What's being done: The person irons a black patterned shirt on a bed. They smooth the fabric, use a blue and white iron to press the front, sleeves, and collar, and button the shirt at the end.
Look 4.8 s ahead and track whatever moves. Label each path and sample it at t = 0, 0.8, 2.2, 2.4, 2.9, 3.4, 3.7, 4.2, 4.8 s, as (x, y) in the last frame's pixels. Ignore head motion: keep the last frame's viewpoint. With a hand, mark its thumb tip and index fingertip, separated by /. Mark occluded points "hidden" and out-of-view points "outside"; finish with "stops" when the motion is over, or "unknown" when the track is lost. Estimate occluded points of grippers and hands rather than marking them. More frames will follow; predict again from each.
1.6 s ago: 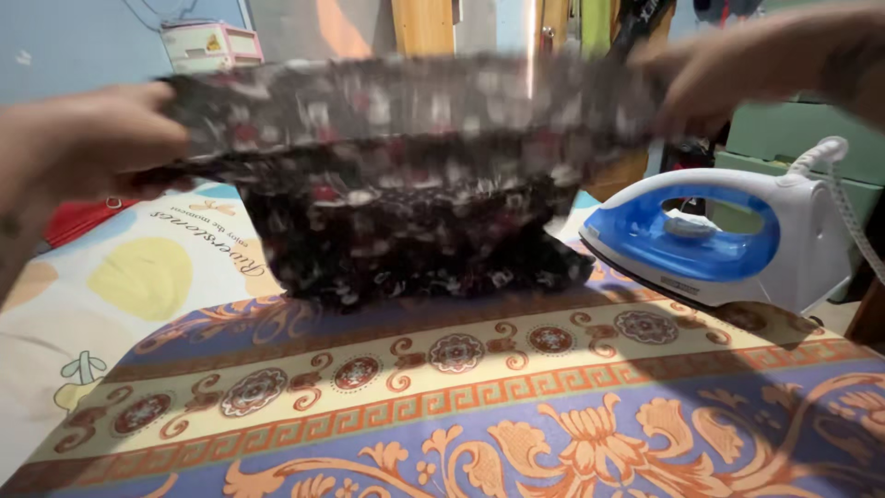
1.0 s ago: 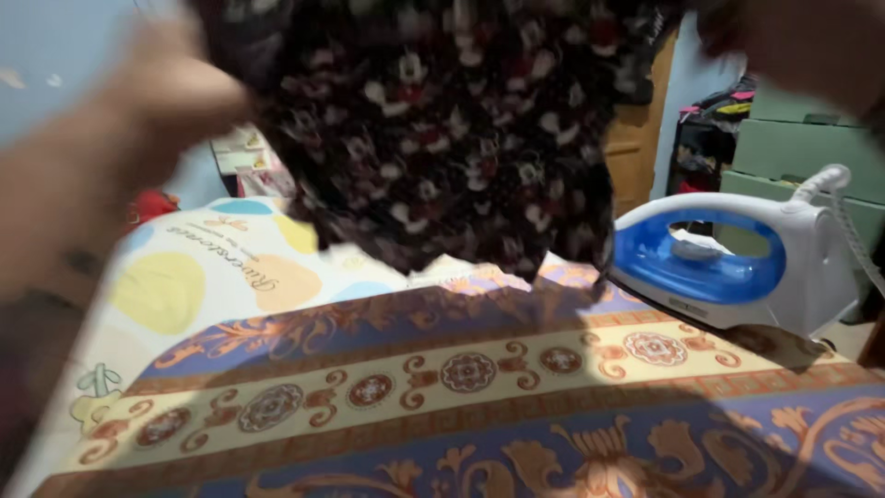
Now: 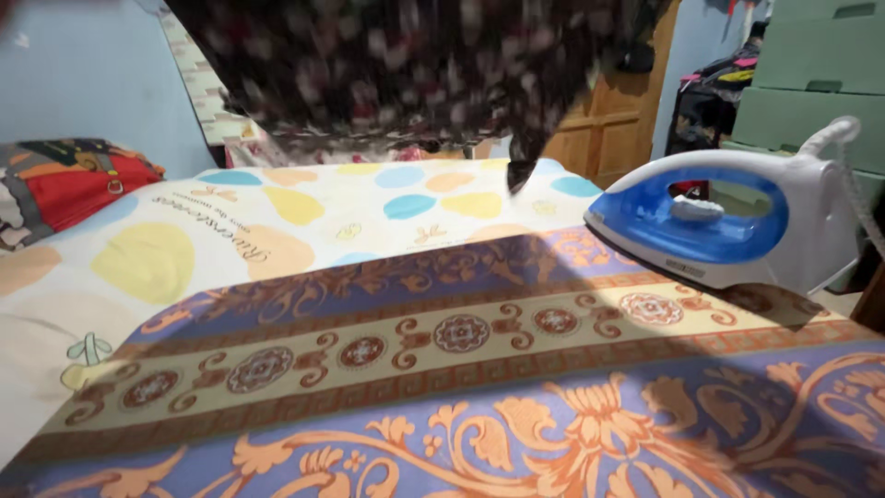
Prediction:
black Mickey Mouse patterned garment: (415, 62) (439, 272) (477, 326) (475, 333) (465, 324) (457, 322) stops
blue and white iron: (726, 221) (726, 221) (726, 221) (726, 221) (726, 221) (726, 221) (726, 221) (718, 221) (563, 266)
left hand: (171, 116)/(148, 78) (145, 319)/(170, 301) (346, 339)/(314, 301) (386, 313)/(358, 287) (385, 312)/(352, 276) (379, 312)/(340, 282) (383, 304)/(334, 277) (380, 309)/(334, 281) (386, 311)/(338, 282)
right hand: (656, 252)/(648, 207) (770, 200)/(762, 180) (576, 303)/(592, 255) (552, 279)/(588, 266) (528, 291)/(546, 251) (530, 292)/(543, 257) (529, 284)/(554, 247) (688, 162)/(697, 134) (531, 217)/(515, 177)

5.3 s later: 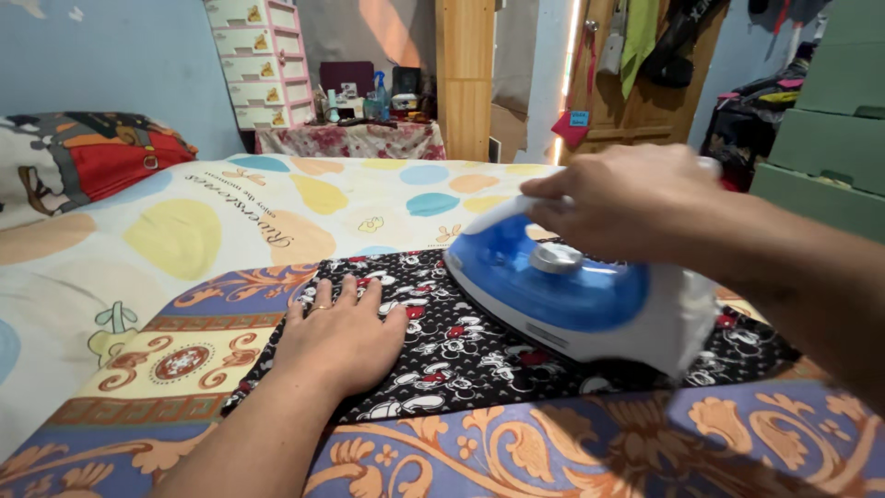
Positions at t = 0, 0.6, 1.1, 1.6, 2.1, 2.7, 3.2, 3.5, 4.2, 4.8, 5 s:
blue and white iron: (584, 284) (648, 317) (665, 305) (636, 278) (633, 277) (646, 285) (645, 277) (689, 302) (709, 271) stops
left hand: (396, 308)/(367, 276) (399, 307)/(369, 273) (403, 307)/(374, 281) (388, 311)/(362, 287) (377, 301)/(382, 274) (385, 288)/(385, 277) (393, 295)/(394, 279) (389, 290)/(397, 276) (411, 307)/(409, 291) stops
right hand: (533, 226)/(538, 192) (587, 231)/(596, 201) (614, 227)/(615, 189) (584, 230)/(584, 182) (594, 230)/(596, 179) (630, 263)/(607, 176) (598, 226)/(585, 180) (637, 234)/(629, 189) (672, 217)/(656, 170) (690, 220)/(661, 172) (685, 218)/(664, 171)

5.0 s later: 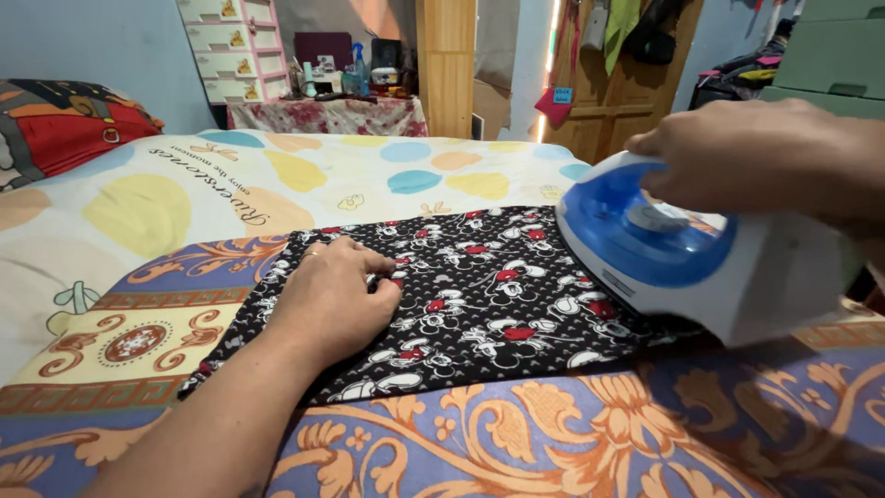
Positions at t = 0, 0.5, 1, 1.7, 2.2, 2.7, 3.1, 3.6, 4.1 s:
blue and white iron: (696, 242) (691, 244) (696, 245) (738, 244) (722, 230) (673, 232) (655, 264) (613, 285) (529, 270)
left hand: (391, 284)/(388, 269) (395, 281)/(386, 249) (394, 280)/(385, 245) (397, 279)/(386, 247) (403, 279)/(399, 253) (392, 280)/(387, 243) (415, 260)/(390, 242) (315, 315)/(314, 266) (324, 306)/(293, 265)
right hand: (666, 189)/(646, 142) (658, 190)/(633, 142) (665, 190)/(644, 145) (719, 188)/(682, 140) (703, 203)/(671, 137) (627, 181)/(619, 143) (605, 229)/(602, 171) (555, 242)/(567, 187) (471, 230)/(477, 181)

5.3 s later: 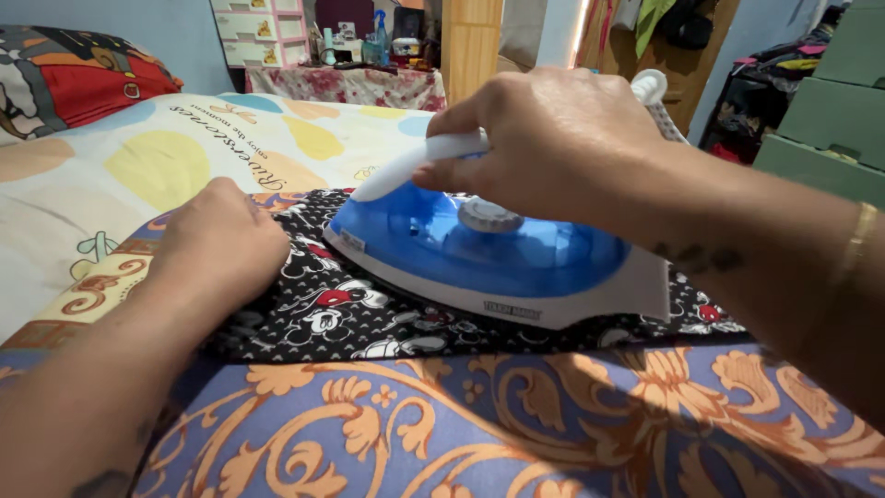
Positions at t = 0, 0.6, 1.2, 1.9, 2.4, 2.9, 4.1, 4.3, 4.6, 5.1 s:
blue and white iron: (501, 242) (484, 239) (465, 233) (465, 232) (475, 285) (485, 242) (674, 219) (699, 231) (730, 295) (759, 233)
left hand: (262, 205)/(242, 212) (272, 256)/(256, 243) (235, 254)/(231, 224) (232, 257)/(235, 222) (228, 253)/(229, 221) (230, 256)/(233, 228) (444, 284)/(445, 233) (441, 286)/(438, 240) (434, 285)/(431, 238) (433, 286)/(429, 238)
right hand: (432, 185)/(451, 134) (417, 181)/(429, 135) (402, 181)/(412, 136) (398, 188)/(410, 141) (425, 227)/(426, 181) (417, 188)/(425, 129) (611, 168)/(634, 117) (643, 179)/(664, 127) (670, 229)/(678, 163) (698, 177)/(733, 129)

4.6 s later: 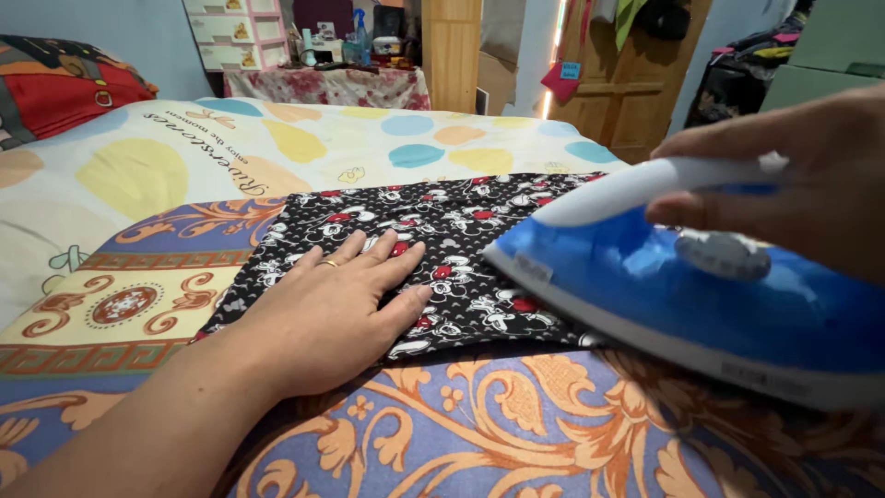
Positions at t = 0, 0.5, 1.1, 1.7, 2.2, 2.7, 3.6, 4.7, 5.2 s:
blue and white iron: (712, 288) (732, 224) (713, 197) (679, 198) (664, 213) (659, 237) (651, 205) (641, 219) (592, 230)
right hand: (650, 226)/(654, 159) (671, 173)/(701, 124) (658, 161)/(697, 112) (624, 159)/(654, 113) (621, 174)/(634, 121) (610, 200)/(618, 144) (609, 172)/(622, 120) (601, 185)/(619, 130) (547, 194)/(555, 128)

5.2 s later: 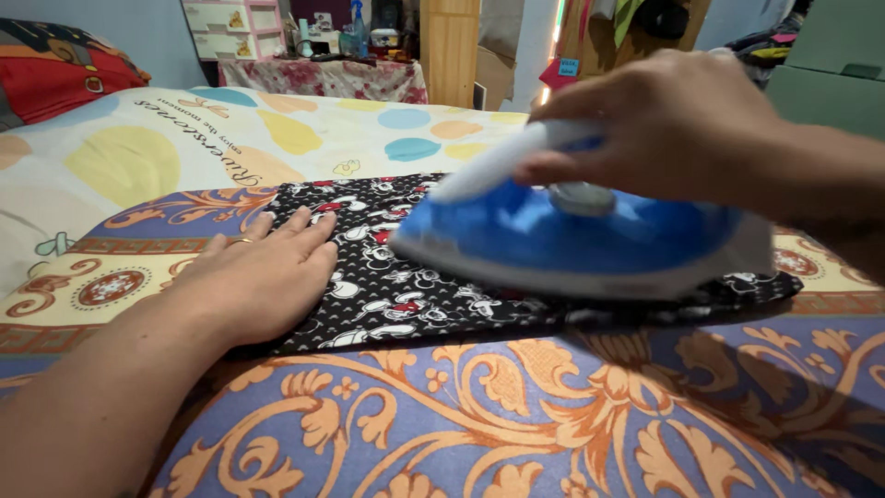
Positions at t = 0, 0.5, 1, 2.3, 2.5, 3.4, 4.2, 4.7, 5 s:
blue and white iron: (588, 224) (525, 229) (496, 230) (598, 229) (601, 222) (656, 230) (671, 244) (610, 230) (577, 258)
left hand: (323, 249)/(320, 216) (281, 247)/(279, 213) stops
right hand: (544, 186)/(552, 121) (482, 195)/(477, 133) (445, 198)/(445, 127) (584, 211)/(570, 132) (563, 196)/(559, 133) (625, 211)/(620, 143) (632, 226)/(626, 155) (569, 210)/(586, 142) (557, 240)/(540, 155)

